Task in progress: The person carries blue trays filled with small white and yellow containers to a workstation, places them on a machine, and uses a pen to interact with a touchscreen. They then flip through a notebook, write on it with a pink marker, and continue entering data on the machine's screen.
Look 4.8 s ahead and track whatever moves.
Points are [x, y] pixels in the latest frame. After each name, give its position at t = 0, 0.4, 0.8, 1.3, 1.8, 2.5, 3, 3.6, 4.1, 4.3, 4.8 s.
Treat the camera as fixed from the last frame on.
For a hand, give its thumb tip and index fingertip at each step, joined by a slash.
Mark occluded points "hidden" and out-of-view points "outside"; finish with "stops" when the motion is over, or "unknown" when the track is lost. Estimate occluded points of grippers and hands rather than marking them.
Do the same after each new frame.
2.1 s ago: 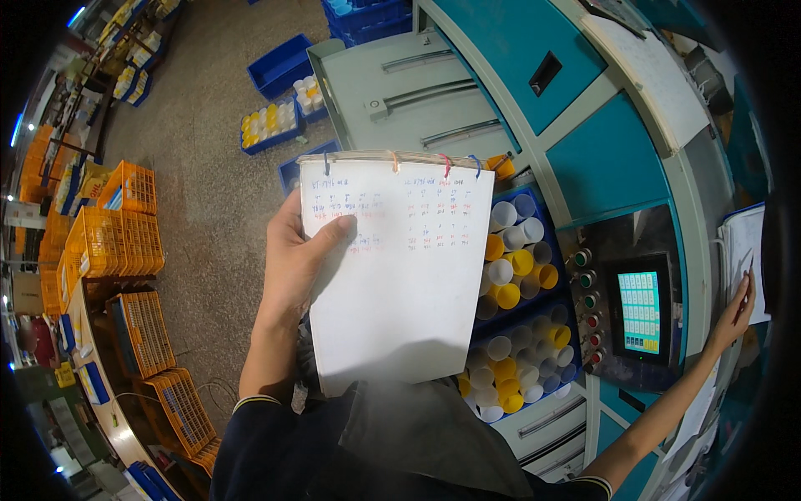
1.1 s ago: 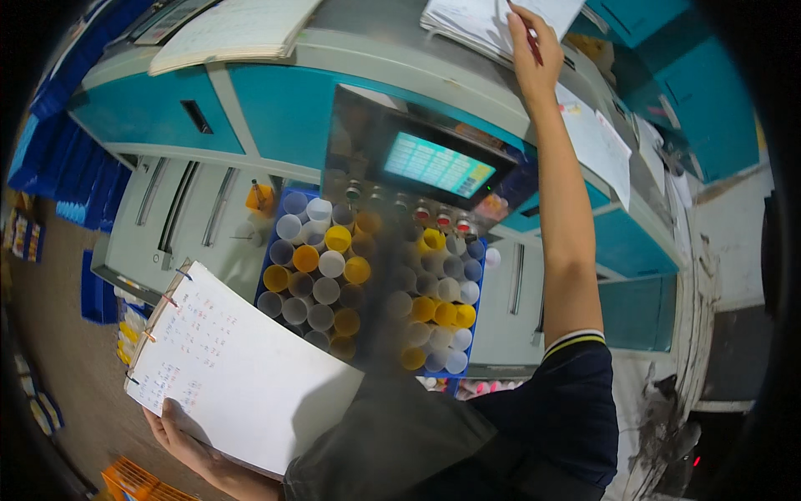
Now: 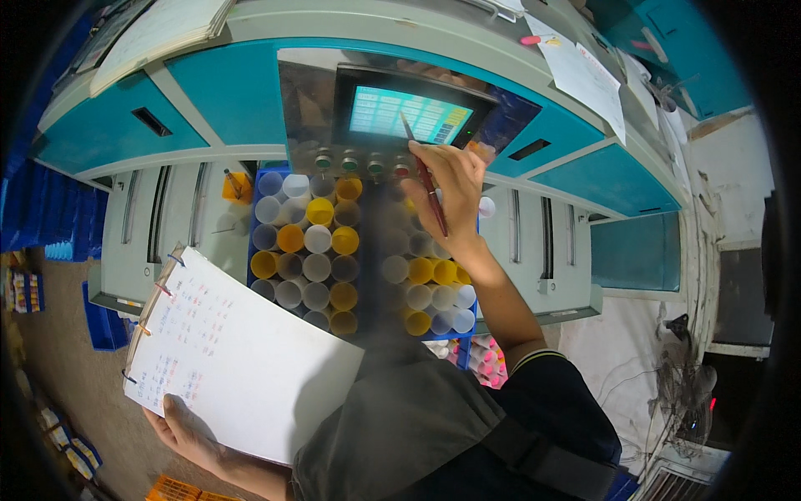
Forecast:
slim dark red pen: [425, 178] [463, 186] [401, 166] [421, 167] [422, 175] [425, 188] [400, 189] [410, 204] [409, 209] [410, 214] [429, 205]
left hand: [160, 398]/[145, 385] [156, 399]/[143, 387] [163, 397]/[146, 381] [180, 394]/[161, 374] [180, 391]/[160, 371] [179, 390]/[159, 370] [172, 401]/[156, 382] [170, 394]/[152, 380] [169, 394]/[152, 380] [167, 396]/[151, 380] [181, 393]/[166, 376]
right hand: [411, 179]/[418, 149] [451, 183]/[460, 158] [387, 157]/[387, 134] [409, 160]/[405, 140] [409, 168]/[406, 149] [407, 175]/[403, 155] [396, 189]/[394, 163] [396, 198]/[399, 171] [391, 198]/[394, 178] [390, 196]/[391, 181] [409, 187]/[404, 176]

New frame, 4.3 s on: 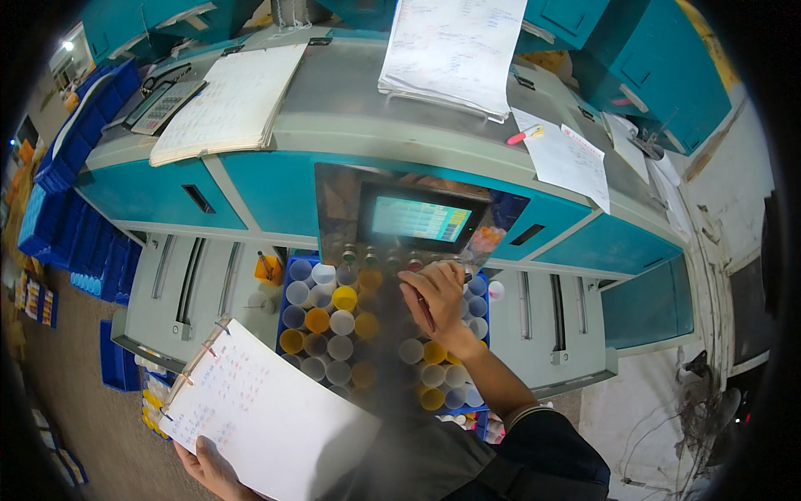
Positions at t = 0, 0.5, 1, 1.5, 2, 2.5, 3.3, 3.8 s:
slim dark red pen: [422, 302] [437, 293] [432, 281] stops
left hand: [192, 436]/[176, 420] [209, 434]/[196, 418] [209, 432]/[192, 413] stops
right hand: [405, 287]/[406, 275] [421, 279]/[417, 270] [418, 274]/[415, 259] [424, 272]/[423, 253] [420, 275]/[420, 253] stops

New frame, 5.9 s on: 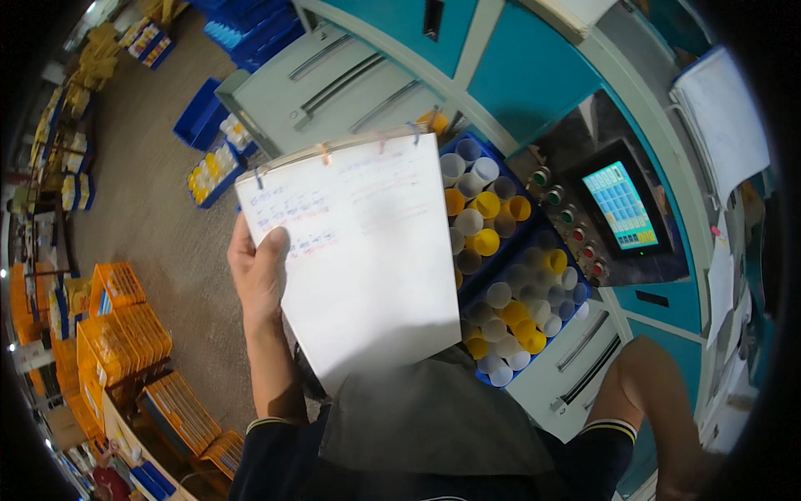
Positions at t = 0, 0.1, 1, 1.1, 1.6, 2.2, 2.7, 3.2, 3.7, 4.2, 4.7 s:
pink, white and yellow marker pen: [717, 232] [717, 232] [720, 238] [737, 241] [669, 229] [627, 234] [591, 249] [575, 248] [562, 249] [567, 258] [411, 212]
left hand: [277, 232]/[268, 201] [264, 231]/[256, 210] [253, 227]/[245, 200] [253, 233]/[249, 202] [253, 228]/[252, 202] [254, 231]/[244, 201] [283, 233]/[276, 202] [283, 231]/[276, 199] [284, 231]/[277, 200] [283, 231]/[276, 199] [294, 228]/[288, 199]

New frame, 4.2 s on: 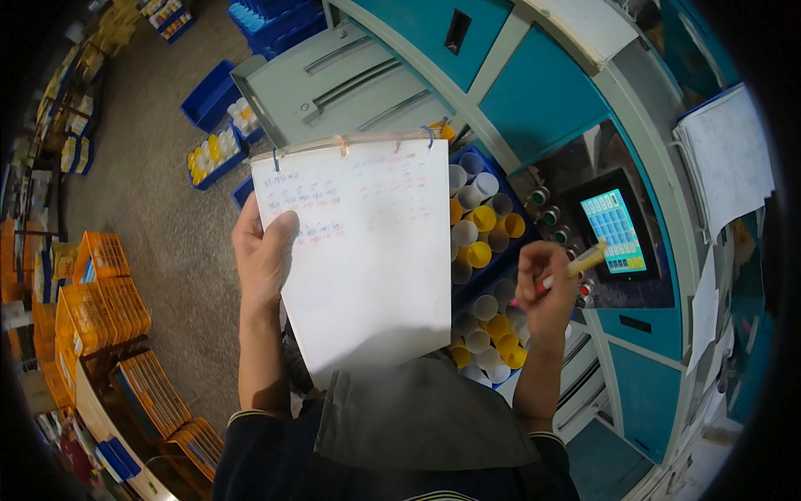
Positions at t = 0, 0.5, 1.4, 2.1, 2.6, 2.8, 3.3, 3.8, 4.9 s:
pink, white and yellow marker pen: [561, 273] [412, 210] [391, 193] [397, 187] [400, 187] [399, 189] [392, 231] [387, 189] [395, 194]
left hand: [291, 214]/[286, 182] [302, 213]/[298, 184] stops
right hand: [567, 252]/[526, 255] [356, 194]/[367, 186] [334, 169]/[351, 174] [341, 163]/[359, 169] [347, 164]/[363, 169] [345, 164]/[362, 169] [338, 198]/[363, 202] [332, 164]/[354, 171] [344, 167]/[362, 175]

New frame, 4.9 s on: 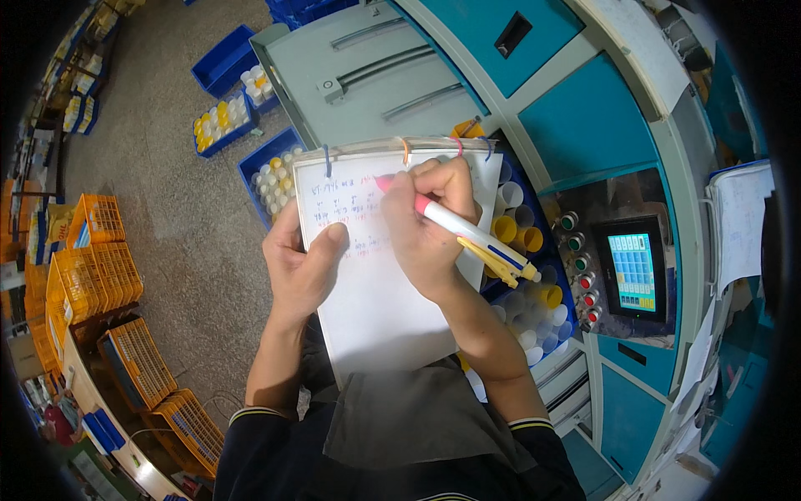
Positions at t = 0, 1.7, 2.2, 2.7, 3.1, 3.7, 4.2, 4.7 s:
slim dark red pen: hidden hidden [624, 338] [616, 304] [610, 310] [610, 304] [614, 304] [618, 304]
pink, white and yellow marker pen: [456, 224] [709, 323] stops
left hand: [337, 225]/[331, 188] [333, 219]/[325, 183] [324, 218]/[319, 189] [294, 207]/[286, 175] [292, 205]/[285, 173] [287, 201]/[286, 172] [292, 206]/[286, 173] [296, 205]/[292, 174]

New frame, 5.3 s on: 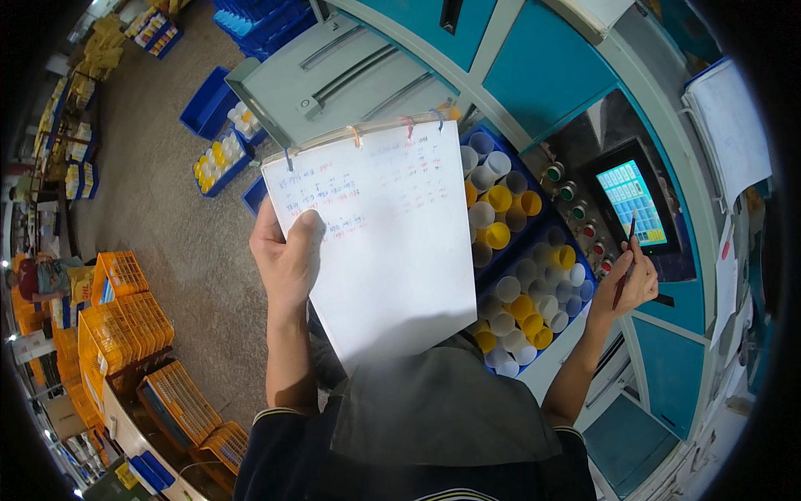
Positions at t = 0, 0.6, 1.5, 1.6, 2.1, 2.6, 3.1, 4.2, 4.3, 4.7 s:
slim dark red pen: [625, 263] [617, 267] [619, 274] [619, 275] [627, 260] [623, 272] [618, 272] [621, 275] [619, 280] [631, 270]
left hand: [310, 210]/[301, 183] [276, 209]/[266, 183] [270, 205]/[260, 182] [270, 205]/[260, 182] [277, 205]/[269, 180] [310, 210]/[301, 183] [276, 205]/[267, 180] [275, 199]/[263, 176] stops
right hand: [626, 250]/[634, 240] [620, 255]/[630, 244] [621, 262]/[632, 252] [622, 265]/[632, 255] [630, 249]/[640, 238] [624, 261]/[633, 249] [619, 261]/[630, 250] [626, 267]/[635, 255] [625, 269]/[634, 258] [633, 260]/[645, 249]

